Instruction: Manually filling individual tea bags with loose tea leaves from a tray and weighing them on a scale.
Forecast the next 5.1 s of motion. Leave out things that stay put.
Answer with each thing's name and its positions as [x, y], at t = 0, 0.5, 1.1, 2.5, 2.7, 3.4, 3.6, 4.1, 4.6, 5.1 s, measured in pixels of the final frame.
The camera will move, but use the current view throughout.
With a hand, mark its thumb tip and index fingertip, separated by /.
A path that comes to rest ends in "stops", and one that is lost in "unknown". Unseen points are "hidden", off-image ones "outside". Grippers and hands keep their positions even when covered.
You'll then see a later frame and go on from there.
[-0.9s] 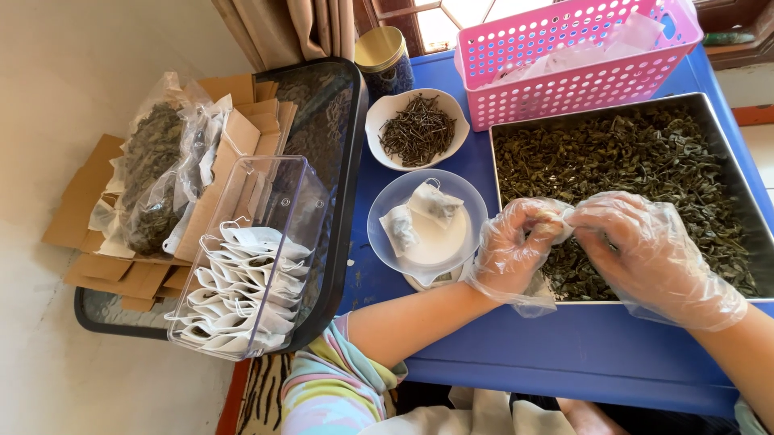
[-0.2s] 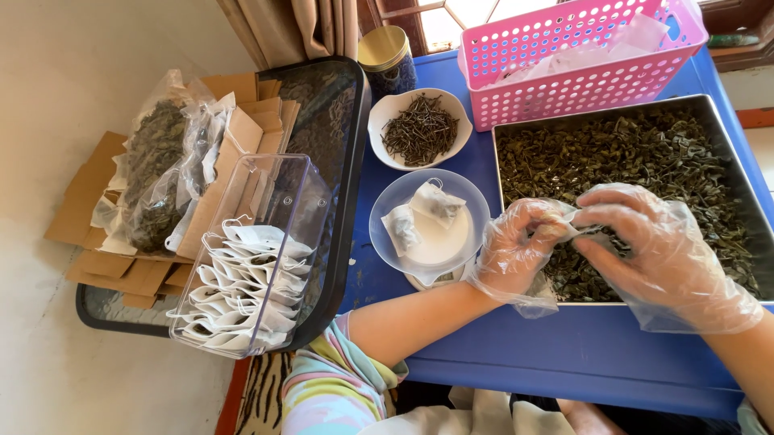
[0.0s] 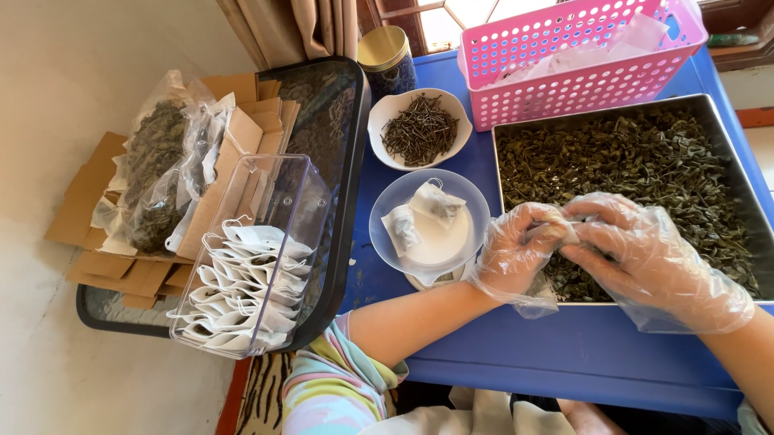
filled white tea bag: [568, 227] [571, 225] [569, 228] [434, 220] stops
left hand: [560, 231]/[562, 228] [557, 228]/[559, 224] [559, 231]/[564, 228] [582, 293]/[584, 298] [581, 286]/[585, 293] [588, 298]/[592, 297] [587, 298]/[593, 295] [592, 295]/[601, 288] [604, 311]/[609, 301] [584, 321]/[581, 322]
right hand: [570, 247]/[565, 233] [574, 240]/[584, 227] [571, 245]/[581, 244] [479, 183]/[478, 181] [481, 184]/[474, 183] [474, 170]/[465, 160] [475, 168]/[465, 158] [451, 189]/[449, 165] [429, 237]/[421, 194] [446, 211]/[446, 204]

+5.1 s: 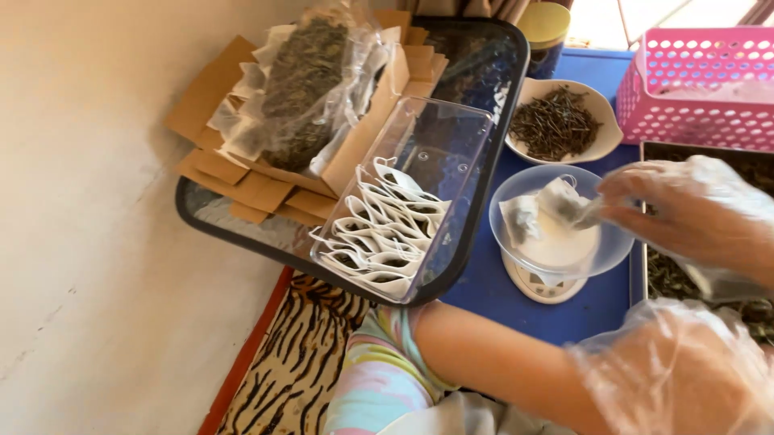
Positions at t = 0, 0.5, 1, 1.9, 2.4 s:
filled white tea bag: [585, 213] [466, 123] [411, 188] hidden hidden
left hand: [728, 367]/[713, 366] [372, 243]/[355, 183] [360, 241]/[341, 181] [484, 216]/[445, 181] [469, 227]/[438, 213]
right hand: [605, 212]/[596, 205] [479, 96]/[472, 119] [463, 142]/[437, 126] [519, 235]/[525, 226] [524, 244]/[522, 234]

